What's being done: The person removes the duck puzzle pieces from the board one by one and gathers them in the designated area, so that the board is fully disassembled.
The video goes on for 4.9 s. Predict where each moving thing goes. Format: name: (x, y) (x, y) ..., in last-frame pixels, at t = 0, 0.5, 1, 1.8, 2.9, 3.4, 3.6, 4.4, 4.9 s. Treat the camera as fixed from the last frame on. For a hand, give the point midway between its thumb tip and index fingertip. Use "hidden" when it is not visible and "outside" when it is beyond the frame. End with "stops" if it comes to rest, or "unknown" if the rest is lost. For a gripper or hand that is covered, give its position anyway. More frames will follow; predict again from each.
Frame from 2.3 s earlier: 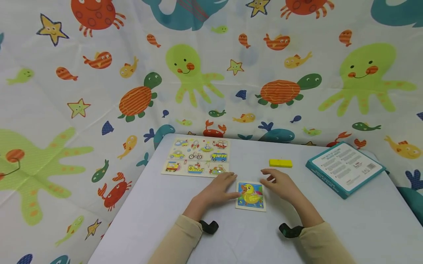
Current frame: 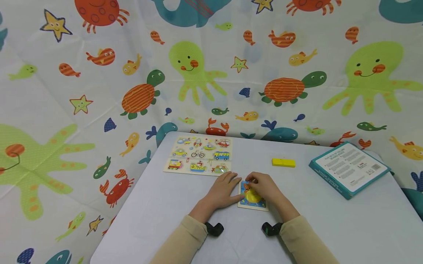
blue puzzle piece with orange duck beak: (245, 186) (247, 183) (263, 178) (280, 184) stops
right hand: (244, 183) (245, 180) (263, 175) (281, 182) (280, 183) (271, 178) (262, 177) (246, 186) (245, 188)

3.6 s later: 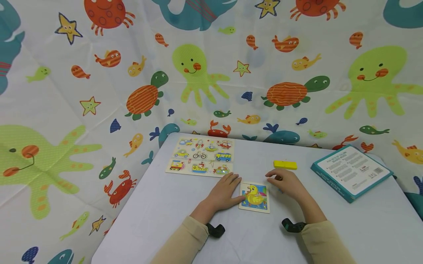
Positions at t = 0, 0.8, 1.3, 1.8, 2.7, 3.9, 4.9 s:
yellow duck head puzzle piece: (253, 189) (253, 189) (252, 189) (251, 190) (253, 189) (274, 182) (296, 191)
right hand: (264, 179) (248, 187) (247, 189) (247, 188) (249, 185) (271, 177) (292, 187)

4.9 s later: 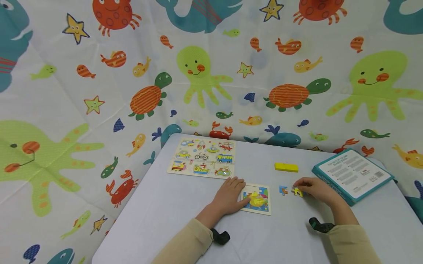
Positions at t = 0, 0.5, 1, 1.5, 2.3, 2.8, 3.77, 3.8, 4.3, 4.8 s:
right hand: (294, 188) (293, 189) (291, 185) (278, 180) (258, 187) stops

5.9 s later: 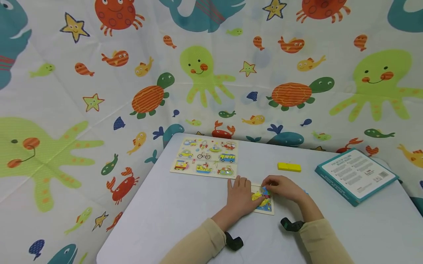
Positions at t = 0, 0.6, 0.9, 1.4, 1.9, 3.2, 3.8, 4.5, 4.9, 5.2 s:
blue puzzle piece with green and pink patches: (265, 191) (279, 186) (294, 184) (312, 189) (319, 195) stops
right hand: (261, 187) (275, 181) (290, 179) (308, 184) (315, 190) (309, 187) (282, 184) (257, 186) (248, 190) (247, 191)

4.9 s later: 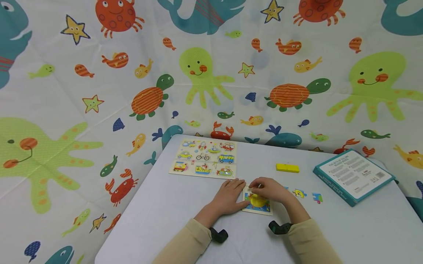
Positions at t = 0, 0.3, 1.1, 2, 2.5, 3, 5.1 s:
blue and yellow duck chest puzzle piece: (248, 199) (248, 199) (248, 198) (248, 198) (248, 197) (249, 195) (289, 201)
right hand: (247, 190) (246, 192) (246, 194) (246, 194) (246, 193) (246, 193) (285, 198)

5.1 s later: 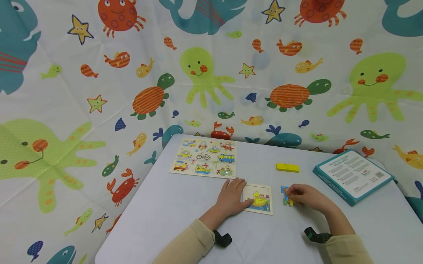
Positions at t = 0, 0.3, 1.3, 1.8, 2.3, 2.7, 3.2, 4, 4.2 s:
right hand: (284, 198) (285, 199) (283, 196) (273, 191) (260, 189) (255, 191) (253, 193) stops

